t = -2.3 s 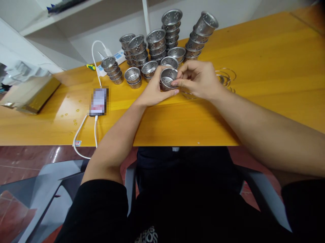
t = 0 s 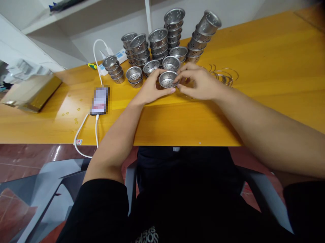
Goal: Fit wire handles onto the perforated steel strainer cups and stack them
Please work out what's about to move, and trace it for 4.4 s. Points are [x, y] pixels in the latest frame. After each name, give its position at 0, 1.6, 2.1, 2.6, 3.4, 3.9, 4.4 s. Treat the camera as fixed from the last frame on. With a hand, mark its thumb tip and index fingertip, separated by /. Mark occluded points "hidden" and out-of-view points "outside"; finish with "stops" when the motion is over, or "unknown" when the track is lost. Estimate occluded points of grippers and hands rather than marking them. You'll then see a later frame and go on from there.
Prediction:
perforated steel strainer cup: [110, 63] [111, 65] [106, 68] [160, 66] [240, 46] [234, 52] [234, 52]
perforated steel strainer cup: [113, 70] [114, 72] [110, 75] [156, 74] [153, 63] [160, 68] [163, 71]
left hand: [176, 92]/[169, 74] [126, 78]/[125, 81] [135, 76]/[128, 73] [172, 80]/[155, 52] [165, 74]/[150, 46] [168, 81]/[159, 57] [170, 83]/[162, 60]
right hand: [171, 91]/[173, 87] [176, 80]/[178, 81] [177, 82]/[177, 82] [179, 80]/[181, 50] [223, 52]/[251, 34] [227, 53]/[240, 47] [217, 78]/[221, 75]

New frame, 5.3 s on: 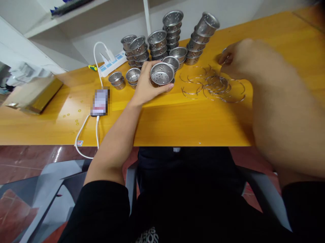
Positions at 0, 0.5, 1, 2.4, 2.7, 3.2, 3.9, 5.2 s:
perforated steel strainer cup: [162, 75] [164, 78] [170, 82] [164, 74] [165, 71] [171, 77] stops
curved wire handle: hidden [208, 37] [182, 64] [185, 61] [182, 60] [179, 68] [180, 69] [179, 75]
left hand: [171, 87]/[162, 64] [172, 92]/[168, 66] [178, 97]/[175, 72] [174, 84]/[165, 58] [172, 82]/[163, 52] [177, 91]/[172, 62] [181, 94]/[173, 64] [179, 92]/[175, 68]
right hand: [225, 70]/[218, 66] [208, 44]/[208, 42] [184, 67]/[184, 61] [185, 63]/[187, 63] [183, 64]/[185, 63] [173, 72]/[179, 72] [172, 73]/[179, 73] [174, 83]/[181, 77]

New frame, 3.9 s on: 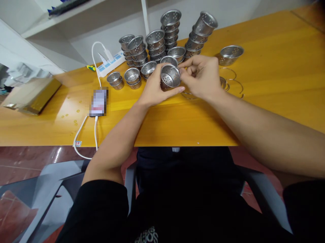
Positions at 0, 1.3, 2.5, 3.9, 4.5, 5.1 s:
perforated steel strainer cup: [170, 78] [169, 78] [166, 73] [143, 70] [148, 85] [149, 87]
curved wire handle: [178, 69] [177, 75] [174, 69] hidden hidden hidden
left hand: [180, 94]/[171, 63] [177, 92]/[173, 68] [173, 86]/[166, 58] [151, 78]/[143, 60] [149, 94]/[150, 78] [149, 96]/[148, 83]
right hand: [170, 73]/[177, 73] [172, 84]/[179, 77] [173, 78]/[172, 75] [177, 78]/[180, 68] [176, 77]/[173, 60] [184, 70]/[177, 67]

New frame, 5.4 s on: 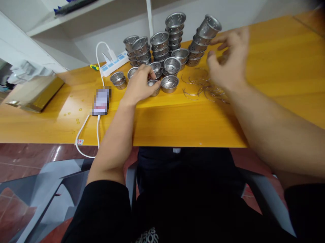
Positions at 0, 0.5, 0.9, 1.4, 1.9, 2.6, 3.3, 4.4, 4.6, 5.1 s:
perforated steel strainer cup: [233, 57] [230, 56] [239, 28] [169, 77] [167, 75] [167, 75] [166, 75] [181, 95] stops
curved wire handle: hidden hidden hidden hidden hidden hidden [202, 77] [182, 66] stops
left hand: [157, 84]/[154, 81] [173, 90]/[168, 91] [171, 85]/[169, 81] [176, 90]/[173, 59] [172, 86]/[168, 55] [173, 87]/[164, 56] [171, 88]/[164, 58] [186, 115]/[188, 88] [189, 116]/[192, 89] [189, 115]/[194, 90]
right hand: [211, 53]/[209, 45] [220, 58]/[225, 57] [227, 43]/[227, 40] [177, 87]/[169, 85] [202, 82]/[206, 81] [211, 75]/[211, 74] [210, 74]/[203, 76] [184, 66]/[180, 65] [184, 67]/[181, 70] [182, 68]/[181, 69]

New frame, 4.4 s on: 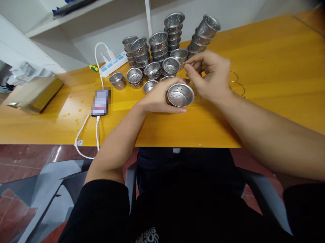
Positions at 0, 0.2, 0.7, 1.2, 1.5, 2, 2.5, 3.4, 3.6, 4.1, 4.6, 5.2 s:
perforated steel strainer cup: [180, 96] [182, 96] [182, 96] [176, 85] [169, 78] [170, 77] [167, 77] [168, 77] [172, 79] [173, 79] [170, 77] [173, 78]
curved wire handle: [181, 66] [180, 67] [179, 68] [187, 61] [194, 66] [191, 60] [188, 59] [181, 67] [180, 70] [182, 70] [180, 75] [182, 77]
left hand: [185, 116]/[187, 89] [188, 117]/[191, 89] [187, 116]/[193, 90] [183, 101]/[182, 73] [180, 89]/[171, 61] [178, 91]/[171, 59] [174, 88]/[168, 59] [177, 93]/[170, 64] [178, 96]/[174, 63] [181, 95]/[175, 62] [175, 90]/[173, 65] [178, 90]/[174, 66]
right hand: [182, 67]/[179, 65] [183, 67]/[180, 70] [181, 68]/[179, 69] [187, 60]/[184, 61] [193, 57]/[192, 54] [190, 56]/[191, 60] [193, 61]/[191, 62] [181, 70]/[184, 70] [173, 75]/[183, 76] [174, 73]/[182, 74] [181, 82]/[177, 76] [177, 86]/[183, 80]

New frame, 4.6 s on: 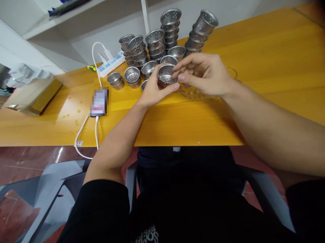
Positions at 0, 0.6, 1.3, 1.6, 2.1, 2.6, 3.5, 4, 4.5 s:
perforated steel strainer cup: [168, 76] [170, 76] [170, 77] [166, 74] [152, 66] [165, 76] [167, 79] stops
perforated steel strainer cup: [115, 80] [115, 80] [115, 80] [115, 80] [115, 80] [115, 80] [115, 80] [114, 71] [112, 58]
perforated steel strainer cup: [118, 86] [118, 86] [118, 86] [118, 86] [118, 86] [118, 86] [118, 86] [116, 78] [114, 69]
left hand: [173, 88]/[170, 63] [175, 89]/[172, 64] [175, 88]/[171, 63] [172, 85]/[167, 59] [161, 74]/[150, 54] [170, 87]/[164, 67] [156, 74]/[149, 61] unknown
right hand: [177, 80]/[174, 75] [174, 84]/[180, 78] [173, 80]/[175, 77] [176, 76]/[174, 77] [177, 73]/[176, 56] [172, 83]/[171, 74] [174, 80]/[173, 73] [177, 76]/[177, 70] [177, 75]/[177, 70]

